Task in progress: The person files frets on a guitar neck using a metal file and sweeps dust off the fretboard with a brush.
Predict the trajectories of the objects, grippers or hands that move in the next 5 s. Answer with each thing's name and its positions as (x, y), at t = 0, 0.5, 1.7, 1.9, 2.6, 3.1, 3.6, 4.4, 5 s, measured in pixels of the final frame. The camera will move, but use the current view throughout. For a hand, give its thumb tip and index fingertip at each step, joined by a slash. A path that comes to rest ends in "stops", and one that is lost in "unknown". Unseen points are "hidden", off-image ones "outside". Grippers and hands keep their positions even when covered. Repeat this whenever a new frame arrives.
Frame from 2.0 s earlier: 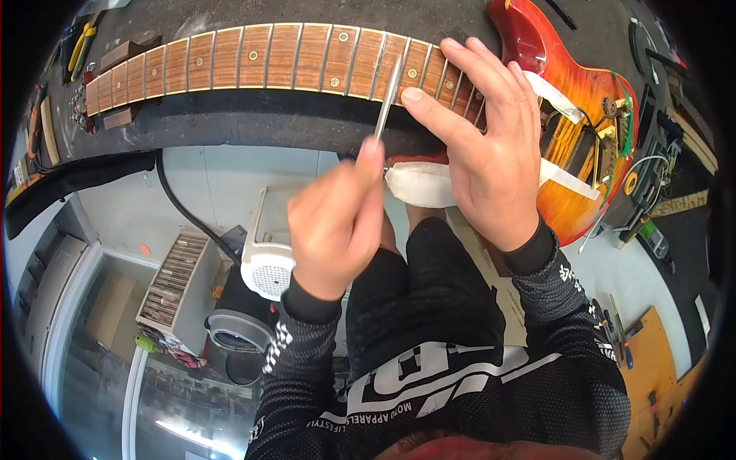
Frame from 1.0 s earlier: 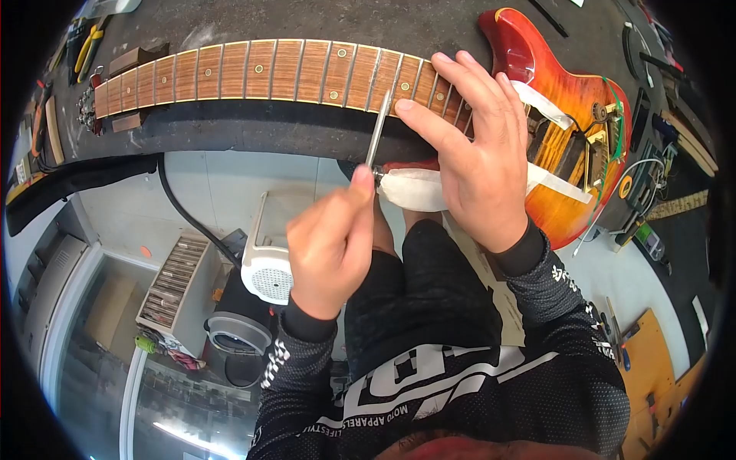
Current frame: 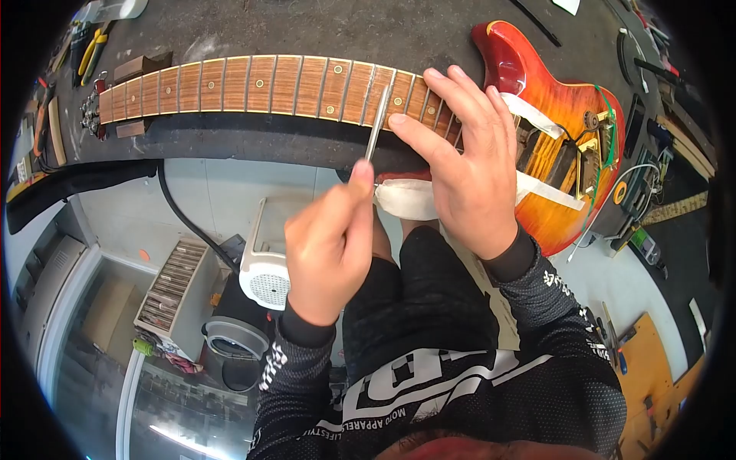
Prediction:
thin metal fret file: (375, 136) (388, 83) (323, 183) (313, 182) (385, 144) (384, 131) (389, 104) (380, 152) (385, 134)
left hand: (365, 185)/(372, 152) (373, 146)/(379, 110) (332, 232)/(309, 210) (322, 231)/(296, 206) (369, 194)/(372, 168) (369, 187)/(380, 153) (372, 174)/(385, 134) (367, 197)/(379, 163) (367, 195)/(381, 159)
right hand: (426, 148)/(396, 120) (425, 148)/(397, 117) (423, 149)/(384, 110) (425, 173)/(390, 159) (440, 155)/(399, 128) (440, 154)/(395, 127) (440, 152)/(395, 124) (451, 152)/(396, 119) (452, 153)/(398, 119)

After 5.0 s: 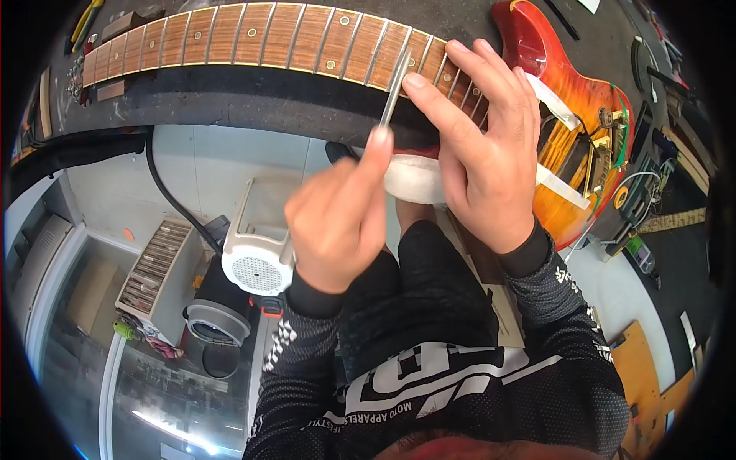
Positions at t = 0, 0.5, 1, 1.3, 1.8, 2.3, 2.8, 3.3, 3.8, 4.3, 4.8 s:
thin metal fret file: (392, 100) (402, 70) (380, 137) (402, 65) (389, 107) (406, 56) (384, 123) (414, 36) (388, 110) (416, 30) (394, 94)
left hand: (365, 170)/(386, 127) (371, 157)/(392, 109) (356, 203)/(373, 165) (375, 142)/(400, 92) (368, 167)/(389, 124) (373, 143)/(397, 95) (358, 188)/(377, 148) (384, 126)/(412, 68) (365, 174)/(387, 124) (384, 119)/(407, 67) (373, 156)/(393, 108)

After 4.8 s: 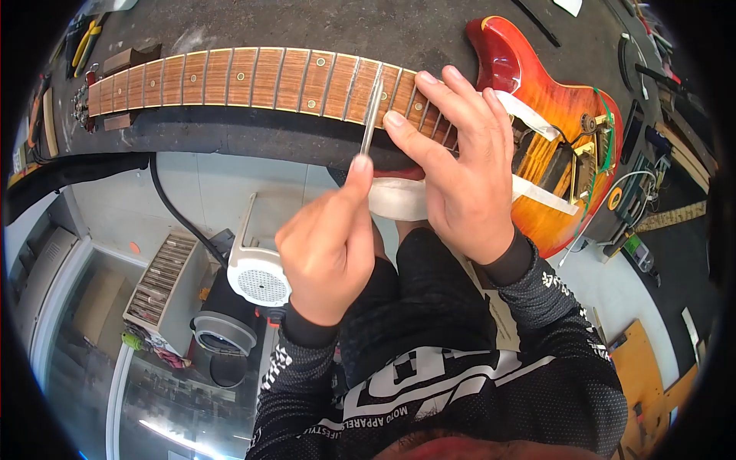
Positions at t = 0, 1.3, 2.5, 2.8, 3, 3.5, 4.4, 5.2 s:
thin metal fret file: (370, 125) (368, 129) (384, 73) (384, 70) (364, 151) (382, 77) (369, 135) (320, 238)
left hand: (356, 182)/(368, 141) (355, 193)/(365, 154) (367, 151)/(381, 103) (367, 151)/(382, 104) (347, 209)/(359, 174) (362, 162)/(375, 117) (353, 192)/(364, 159) (322, 278)/(318, 264)

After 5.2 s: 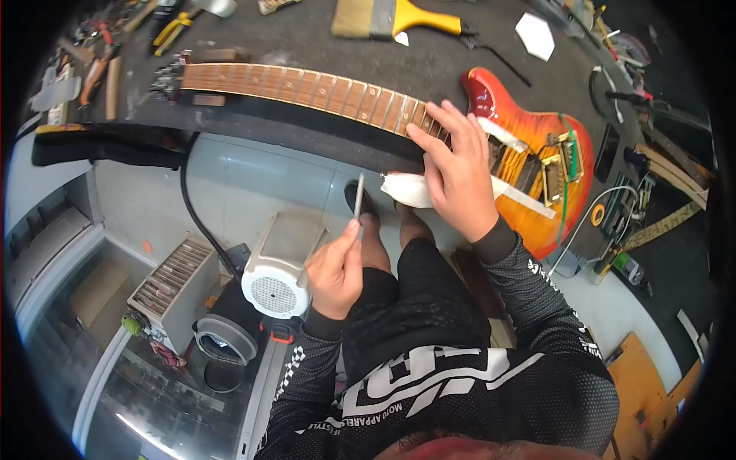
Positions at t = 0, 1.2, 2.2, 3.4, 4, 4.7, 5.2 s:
thin metal fret file: (358, 205) (267, 309) (132, 277) (128, 192) (171, 190) (146, 182) (193, 180)
yellow-handled paintbrush: (397, 16) (451, 33) (478, 182) (544, 105) (57, 143) hidden hidden
left hand: (353, 239)/(355, 221) (279, 334)/(270, 314) (135, 296)/(137, 281) (116, 213)/(146, 187) (164, 221)/(189, 198) (144, 212)/(160, 195) (196, 228)/(202, 204)
right hand: (434, 156)/(415, 128) (431, 36)/(434, 29) (491, 145)/(509, 133) (521, 77)/(503, 78) (175, 56)/(181, 76) (213, 43)/(205, 76) outside/(269, 32)

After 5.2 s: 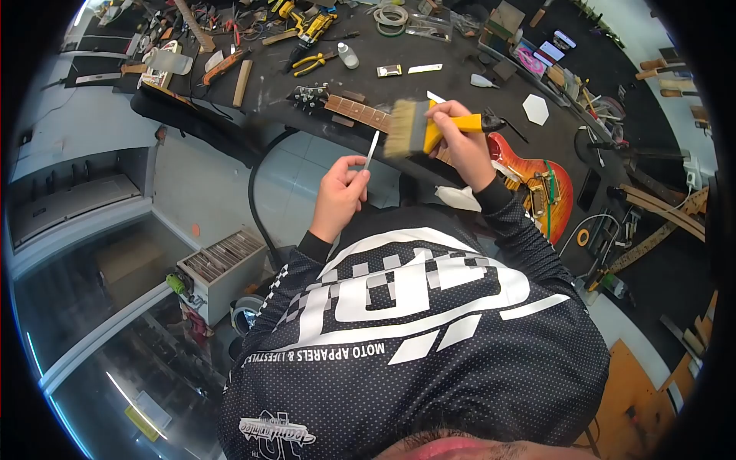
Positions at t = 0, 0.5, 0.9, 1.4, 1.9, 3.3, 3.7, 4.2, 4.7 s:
thin metal fret file: (370, 155) (364, 173) (370, 166) (377, 158) (374, 152) (368, 154) (363, 148) (380, 154) (351, 148)
yellow-handled paintbrush: (432, 127) (417, 149) (415, 155) (451, 81) (448, 75) stops
small black wire brush: (507, 123) (507, 123) (507, 123) (507, 123) (505, 118) (412, 149) (419, 150) (408, 150) (398, 158)
left hand: (367, 174)/(367, 167) (367, 177)/(365, 169) (371, 178)/(369, 172) (374, 178)/(372, 169) (369, 177)/(367, 162) (356, 172)/(357, 163) (350, 168)/(353, 158) (365, 169)/(367, 163) (339, 170)/(340, 161)
right hand: (438, 114)/(427, 119) (426, 133)/(414, 140) (418, 142)/(406, 146) (460, 75)/(450, 76) (513, 122)/(514, 115) (425, 158)/(426, 154) (433, 156)/(433, 153) (422, 159)/(422, 153) (413, 168)/(413, 159)

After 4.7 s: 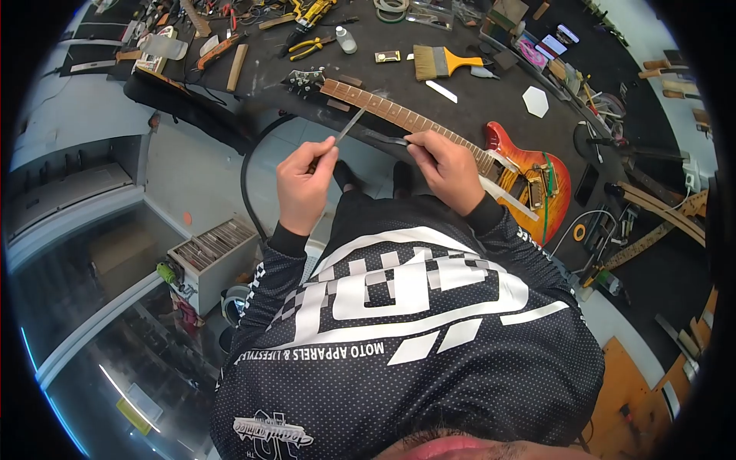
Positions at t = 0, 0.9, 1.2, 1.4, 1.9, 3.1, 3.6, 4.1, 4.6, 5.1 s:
thin metal fret file: (347, 129) (357, 142) (346, 140) (343, 137) (331, 134) (353, 128) (336, 125) (364, 132) (348, 120) (352, 115)
small black wire brush: (396, 140) (394, 148) (385, 150) (364, 153) (374, 148) (404, 138) (419, 137) (376, 137) (393, 128) (427, 122)
left hand: (334, 151)/(335, 142) (344, 162)/(344, 155) (333, 163)/(331, 162) (329, 160)/(329, 159) (322, 157)/(321, 156) (341, 151)/(338, 150) (323, 145)/(323, 146) (351, 147)/(351, 144) (339, 134)/(339, 134) (340, 132)/(340, 132)
right hand: (412, 151)/(411, 141) (409, 156)/(411, 147) (401, 156)/(403, 147) (384, 157)/(385, 148) (393, 155)/(394, 147) (417, 147)/(420, 142) (430, 146)/(434, 143) (392, 150)/(398, 142) (408, 141)/(414, 137) (431, 133)/(436, 134)

